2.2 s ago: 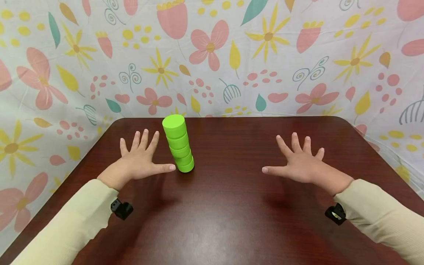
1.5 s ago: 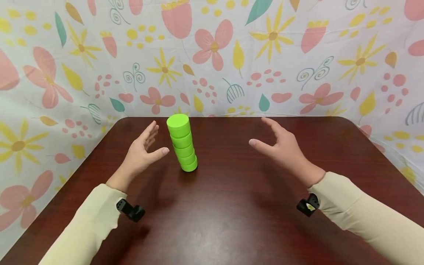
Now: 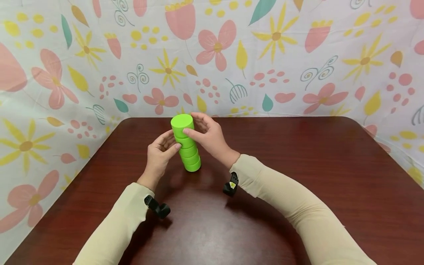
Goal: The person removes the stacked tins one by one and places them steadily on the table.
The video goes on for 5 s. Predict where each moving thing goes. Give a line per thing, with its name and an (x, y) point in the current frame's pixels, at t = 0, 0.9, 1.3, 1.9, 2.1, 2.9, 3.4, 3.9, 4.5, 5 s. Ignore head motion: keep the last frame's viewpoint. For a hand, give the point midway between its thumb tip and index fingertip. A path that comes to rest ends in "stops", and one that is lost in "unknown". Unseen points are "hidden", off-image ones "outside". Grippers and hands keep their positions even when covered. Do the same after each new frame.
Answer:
green round tin: (182, 125) (183, 125) (189, 119) (206, 125) (207, 133) (214, 151) (215, 158) (215, 162) stops
right hand: (195, 122) (191, 121) (197, 116) (214, 122) (215, 129) (222, 148) (223, 154) (222, 158) stops

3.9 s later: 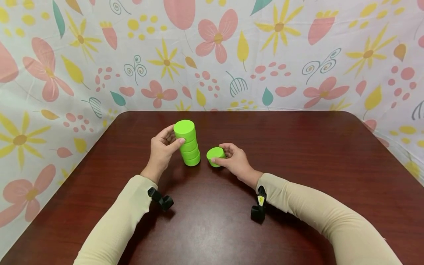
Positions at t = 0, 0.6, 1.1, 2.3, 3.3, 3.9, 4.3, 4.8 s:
green round tin: (185, 130) (185, 130) (185, 130) (186, 130) (187, 130) (196, 125) (212, 127) (223, 133)
right hand: (222, 153) (223, 155) (224, 155) (196, 127) (194, 127) (204, 123) (219, 126) (230, 131)

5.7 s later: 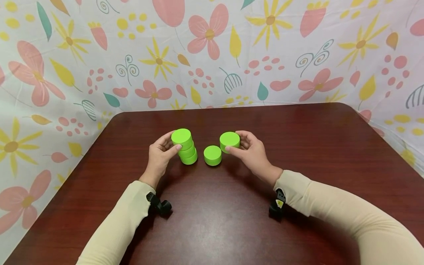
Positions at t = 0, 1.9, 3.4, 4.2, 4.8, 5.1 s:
green round tin: (230, 142) (234, 153) stops
right hand: (238, 140) (243, 152) (239, 140) (200, 137) (192, 136) (191, 138)

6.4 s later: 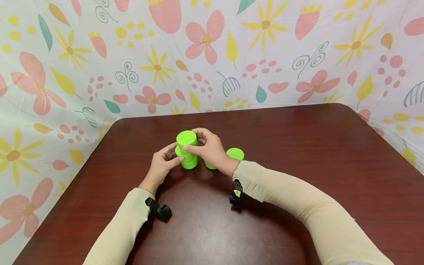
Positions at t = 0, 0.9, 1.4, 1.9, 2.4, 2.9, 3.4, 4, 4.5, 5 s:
green round tin: (187, 141) (216, 138) (234, 139) (245, 143) (254, 146) (255, 150) (256, 153) stops
right hand: (195, 139) (224, 138) (241, 138) (254, 142) (262, 145) (264, 149) (265, 152) (264, 153) stops

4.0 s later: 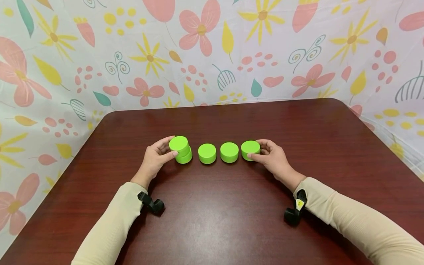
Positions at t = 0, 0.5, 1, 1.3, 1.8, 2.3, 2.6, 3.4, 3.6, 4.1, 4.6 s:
left hand: (183, 145) (183, 145) (183, 145) (183, 145) (182, 145) (183, 148) (186, 151) (189, 152) stops
right hand: (259, 149) (259, 150) (260, 152) (260, 152) (260, 144) (239, 130) (215, 130) (188, 143) (187, 144) (186, 145) (191, 140)

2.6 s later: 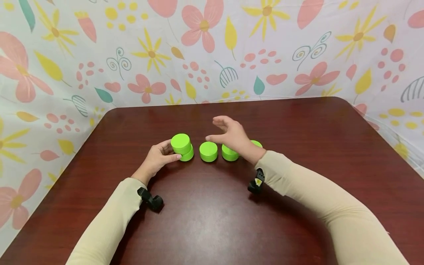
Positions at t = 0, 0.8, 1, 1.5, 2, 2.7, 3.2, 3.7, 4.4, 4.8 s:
green round tin: (181, 144) (181, 143) (181, 144) (181, 144) (186, 139) (211, 132) (233, 130) (251, 130) (271, 135) (275, 140)
right hand: (217, 129) (190, 141) (189, 142) (188, 143) (193, 138) (218, 131) (240, 127) (258, 128) (278, 133) (282, 138)

